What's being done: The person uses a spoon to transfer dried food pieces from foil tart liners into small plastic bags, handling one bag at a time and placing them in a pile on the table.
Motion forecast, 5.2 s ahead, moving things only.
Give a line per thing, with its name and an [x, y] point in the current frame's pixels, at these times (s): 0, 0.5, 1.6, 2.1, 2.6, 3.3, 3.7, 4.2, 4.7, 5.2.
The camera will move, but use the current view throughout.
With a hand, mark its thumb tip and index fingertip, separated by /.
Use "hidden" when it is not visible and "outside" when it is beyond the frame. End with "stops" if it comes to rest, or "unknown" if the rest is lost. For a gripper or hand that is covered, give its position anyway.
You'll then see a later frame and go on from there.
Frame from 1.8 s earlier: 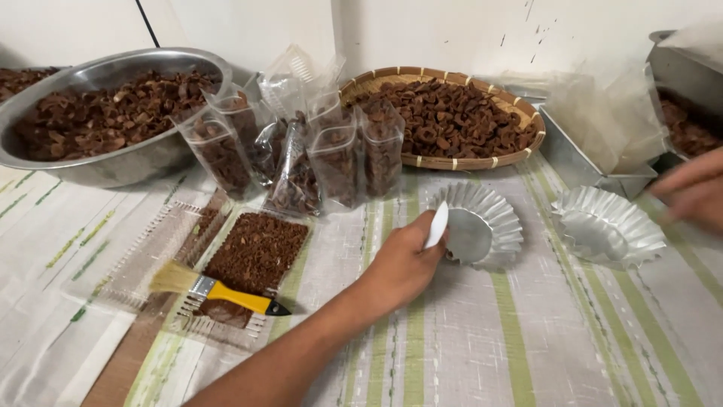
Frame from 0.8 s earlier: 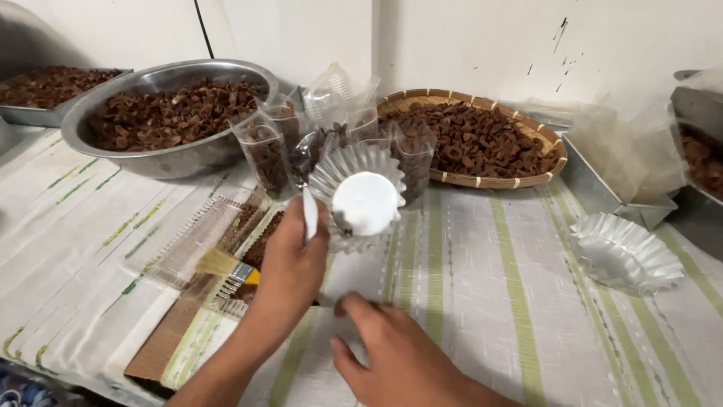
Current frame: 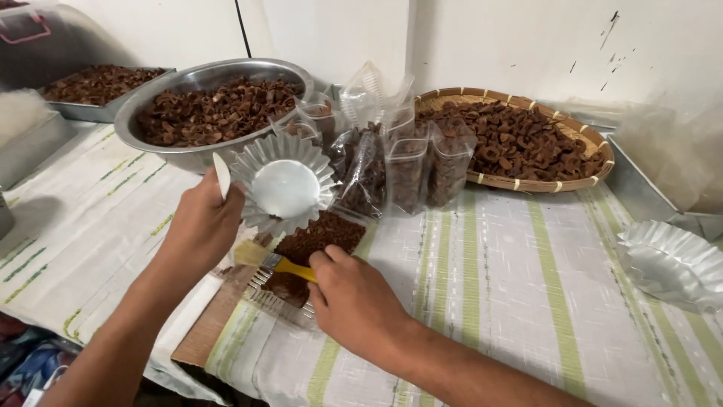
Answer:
white plastic spoon: [223, 181] [217, 190] [243, 217] [250, 221] [262, 216] [267, 216] [255, 214] [262, 224] [256, 229] [235, 192]
yellow-handled brush: [285, 266] [326, 215] [306, 190] [321, 194] [330, 176] [327, 216] [332, 171] [339, 169] [344, 175] [430, 263]
empty fluted foil tart liner: [284, 185] [257, 172] [291, 188] [290, 188] [293, 187] [299, 182] [292, 181] [290, 179] [284, 174] [311, 188]
left hand: [233, 186]/[230, 202] [217, 187]/[214, 175] [257, 219]/[244, 175] [247, 214]/[245, 170] [264, 219]/[253, 169] [266, 208]/[260, 168] [246, 207]/[251, 164] [253, 209]/[253, 172] [249, 211]/[239, 172] [254, 183]/[265, 190]
right hand: [310, 287]/[318, 286] [356, 248]/[343, 227] [355, 227]/[331, 199] [376, 229]/[334, 218] [365, 215]/[342, 188] [379, 244]/[347, 224] [364, 210]/[342, 184] [355, 211]/[343, 183] [356, 212]/[344, 192] [492, 268]/[447, 272]

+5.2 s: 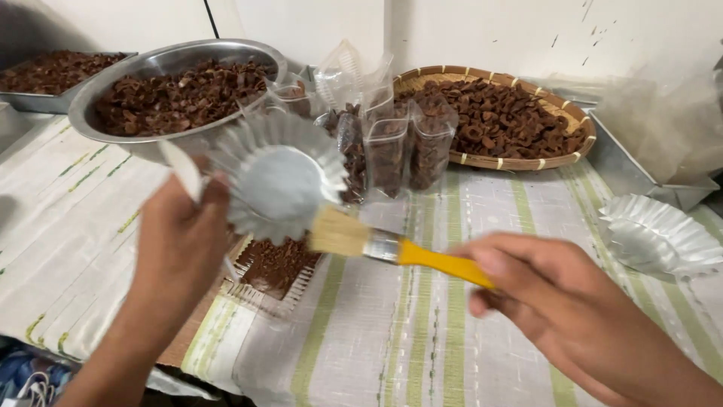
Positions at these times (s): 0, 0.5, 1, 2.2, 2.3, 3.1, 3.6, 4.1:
white plastic spoon: [192, 187] [453, 239] [492, 238] [525, 236] [503, 228] [494, 245] [510, 255] [483, 233]
yellow-handled brush: [407, 252] outside [654, 271] [626, 340] [627, 336] [611, 322] [648, 348] outside
empty fluted foil tart liner: [278, 179] [509, 227] [543, 224] [599, 231] [564, 217] [573, 240] [575, 246] [692, 254]
empty fluted foil tart liner: [660, 236] [660, 236] [660, 236] [601, 278] [605, 266] [562, 276] [564, 283] [541, 216]
left hand: [213, 176]/[227, 183] [464, 218]/[470, 232] [506, 207]/[507, 221] [541, 221]/[546, 229] [521, 209]/[526, 209] [507, 204]/[516, 226] [530, 207]/[533, 219] [502, 215]/[515, 226]
right hand: [467, 256]/[423, 261] [699, 388]/[694, 357] [655, 286]/[655, 270] [618, 331]/[650, 286] [616, 326]/[624, 271] [611, 340]/[578, 281] [608, 301]/[583, 289] [719, 308]/[695, 292]

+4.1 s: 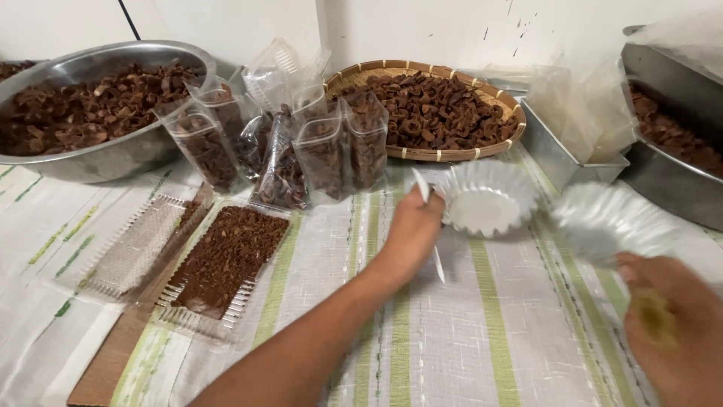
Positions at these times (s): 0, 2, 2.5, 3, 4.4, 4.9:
white plastic spoon: [430, 222] [465, 268] [576, 268] [647, 272] [389, 225] [380, 225]
empty fluted foil tart liner: [485, 200] [536, 253] [640, 252] outside stops
left hand: [445, 203]/[459, 213] [494, 241]/[479, 253] [608, 248]/[575, 251] [671, 245]/[636, 249] [414, 206]/[403, 200] [395, 203]/[392, 201]

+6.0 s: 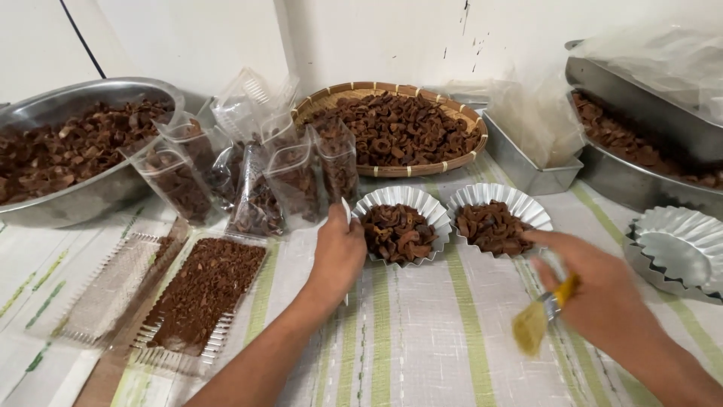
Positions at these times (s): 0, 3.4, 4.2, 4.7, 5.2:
white plastic spoon: [347, 235] hidden hidden [367, 212] [327, 203]
yellow-handled brush: [554, 303] [667, 370] [407, 234] [193, 284] [193, 291]
left hand: [352, 226]/[356, 220] [355, 233]/[361, 226] [367, 229]/[370, 214] [375, 223]/[370, 217] [343, 191]/[350, 215]
right hand: [530, 269]/[515, 237] [658, 350]/[622, 314] [425, 269]/[410, 243] [214, 306]/[214, 294] [334, 273]/[320, 259]

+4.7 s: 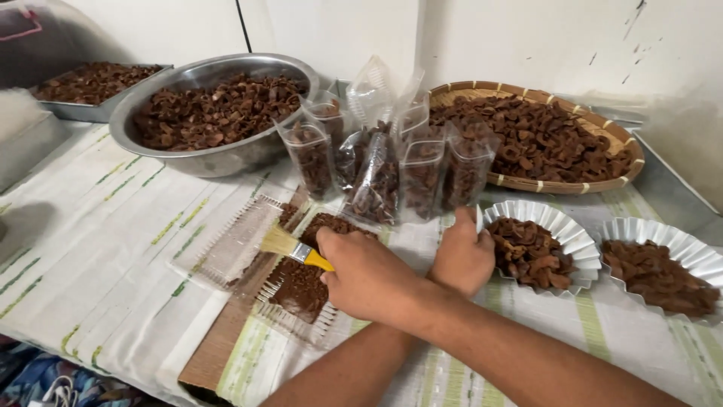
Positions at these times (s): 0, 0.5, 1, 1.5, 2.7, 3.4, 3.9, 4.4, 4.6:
white plastic spoon: [479, 219] [450, 203] [491, 229] [507, 235] [689, 185] outside outside outside outside
left hand: [487, 233]/[481, 225] [474, 194]/[472, 220] [492, 197]/[529, 197] [541, 232]/[539, 221] [500, 241]/[485, 209] [506, 242]/[494, 218] stops
right hand: [329, 283]/[329, 271] [465, 281]/[455, 264] [520, 270]/[515, 240] [534, 270]/[522, 259] [704, 202]/[712, 198] outside outside outside outside

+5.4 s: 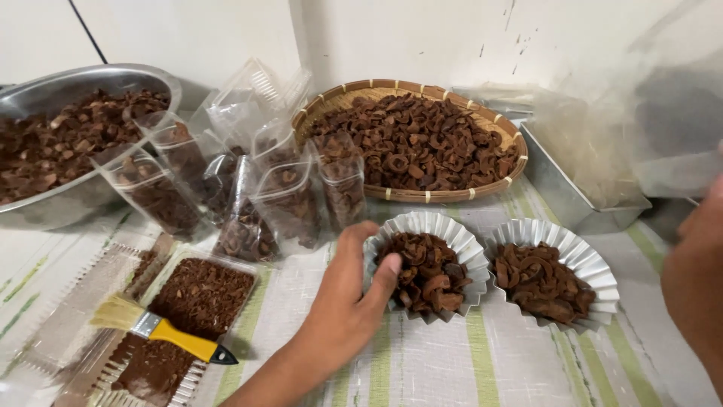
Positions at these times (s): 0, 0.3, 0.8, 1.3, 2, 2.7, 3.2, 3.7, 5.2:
white plastic spoon: hidden hidden hidden hidden hidden [674, 363] [580, 355] [533, 389] [640, 277]
empty clear plastic bag: [672, 130] [451, 262] [403, 292] [413, 294] [428, 312] [359, 365] [406, 328] [413, 313] [499, 295]
left hand: [392, 254]/[374, 225] [357, 334]/[389, 215] [343, 329]/[391, 224] [343, 316]/[376, 222] [359, 324]/[386, 234] outside/[346, 216] [482, 343]/[476, 291] [472, 369]/[484, 301] [380, 290]/[417, 290]
right hand: [703, 197]/[694, 201] outside/[477, 313] [475, 395]/[453, 342] outside/[456, 352] [489, 348]/[458, 350] [593, 275]/[555, 246] [500, 339]/[511, 368] [495, 372]/[500, 381] [557, 300]/[534, 293]

